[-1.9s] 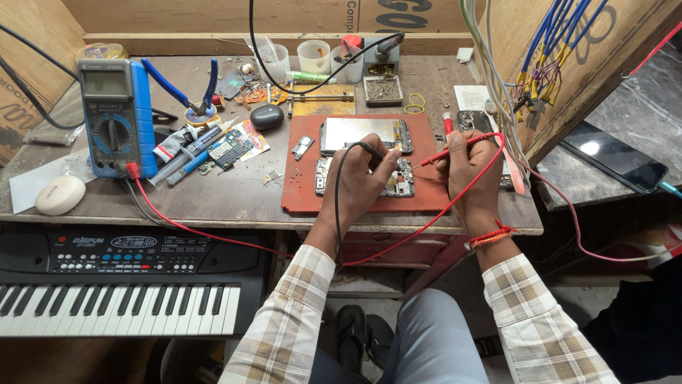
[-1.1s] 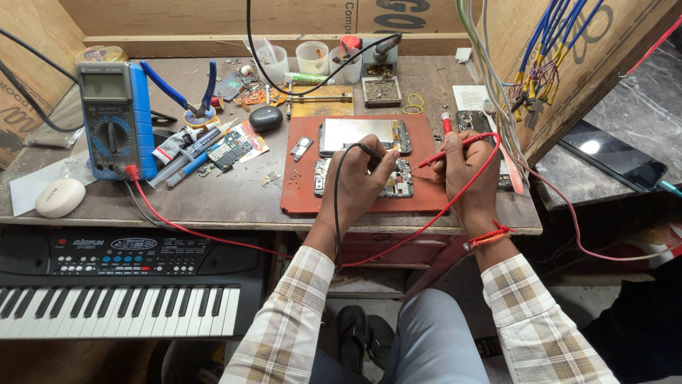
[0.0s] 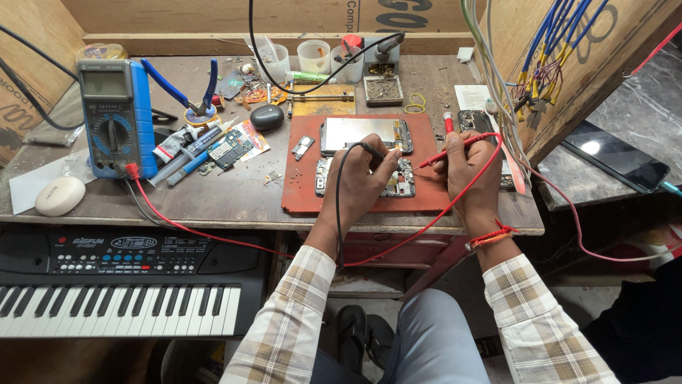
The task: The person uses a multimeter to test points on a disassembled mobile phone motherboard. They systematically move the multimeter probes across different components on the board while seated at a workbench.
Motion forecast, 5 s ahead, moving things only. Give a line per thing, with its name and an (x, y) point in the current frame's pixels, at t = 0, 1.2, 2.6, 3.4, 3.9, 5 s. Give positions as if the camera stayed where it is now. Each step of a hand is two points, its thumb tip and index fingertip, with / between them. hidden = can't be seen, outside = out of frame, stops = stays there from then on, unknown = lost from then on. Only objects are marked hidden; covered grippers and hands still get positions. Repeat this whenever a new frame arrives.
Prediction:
red multimeter probe: (442, 156) (442, 153) (430, 160) (432, 160) (425, 167) (427, 164)
right hand: (451, 131)/(444, 151) (452, 131)/(443, 151) (432, 143)/(429, 156) (425, 147)/(428, 157) (412, 160)/(415, 163) (419, 155)/(423, 159)

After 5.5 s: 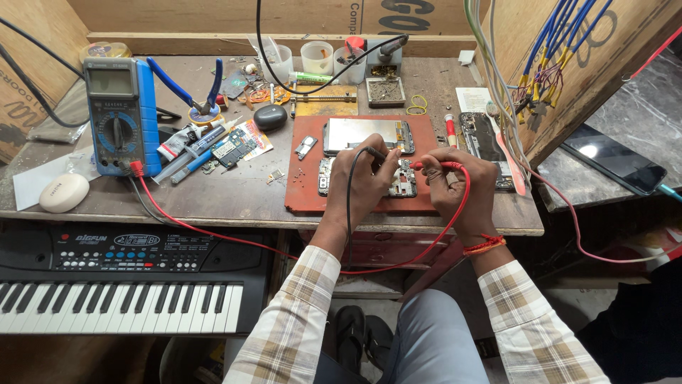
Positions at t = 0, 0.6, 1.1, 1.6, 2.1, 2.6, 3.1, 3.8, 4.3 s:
red multimeter probe: (428, 164) (443, 156) (436, 155) (433, 155) (445, 153) (448, 157) (452, 154) (444, 159) (443, 159)
right hand: (423, 155)/(424, 159) (442, 142)/(438, 150) (431, 142)/(428, 154) (431, 139)/(426, 150) (453, 130)/(446, 150) (454, 134)/(447, 153) (463, 130)/(455, 151) (449, 138)/(440, 155) (448, 136)/(442, 158)

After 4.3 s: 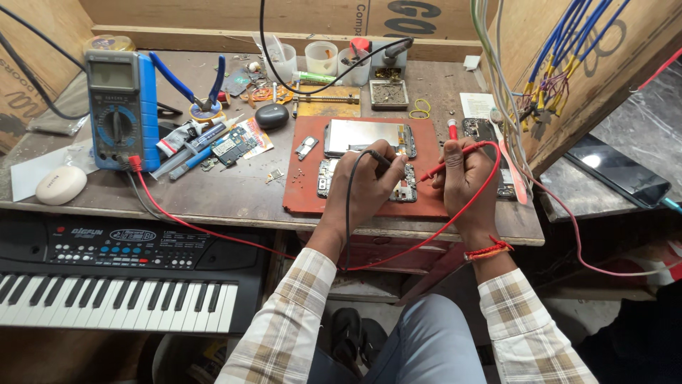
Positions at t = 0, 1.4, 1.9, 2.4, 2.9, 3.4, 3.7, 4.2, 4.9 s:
red multimeter probe: (444, 164) (447, 157) (443, 154) (456, 151) (447, 154) (443, 156) stops
black multimeter probe: (383, 159) (381, 156) (381, 155) (381, 156) (391, 165) (393, 167) stops
left hand: (405, 156)/(393, 164) (402, 150)/(391, 157) (398, 146)/(389, 153) (402, 150)/(396, 151) (400, 162)/(405, 151) (399, 172)/(408, 160) (400, 174)/(408, 158) (394, 172)/(409, 159) (393, 176)/(411, 165)
right hand: (450, 141)/(444, 163) (453, 141)/(444, 155) (441, 142)/(439, 154) (441, 144)/(432, 141) (423, 168)/(431, 156) (428, 164)/(427, 158) stops

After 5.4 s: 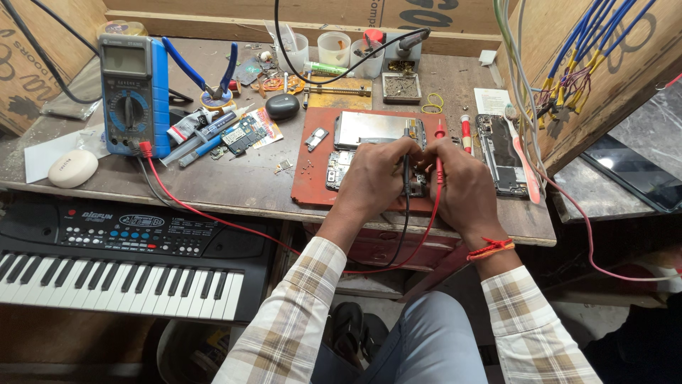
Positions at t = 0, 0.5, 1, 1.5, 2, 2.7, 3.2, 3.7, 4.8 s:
red multimeter probe: (439, 154) (457, 151) (450, 153) (443, 154) (461, 150) (459, 149) (456, 150) stops
left hand: (404, 163)/(416, 151) (412, 169)/(416, 156) (413, 170)/(417, 156) (406, 166)/(416, 152) (412, 166)/(416, 157) (411, 160)/(421, 151) (407, 165)/(421, 153) (412, 158)/(417, 147) (417, 167)/(418, 150)
right hand: (435, 160)/(428, 156) (451, 161)/(443, 154) (445, 164)/(435, 156) (438, 162)/(430, 157) (453, 160)/(444, 153) (435, 159)/(444, 150) (434, 157)/(443, 149) (434, 158)/(440, 153) (437, 162)/(439, 155)

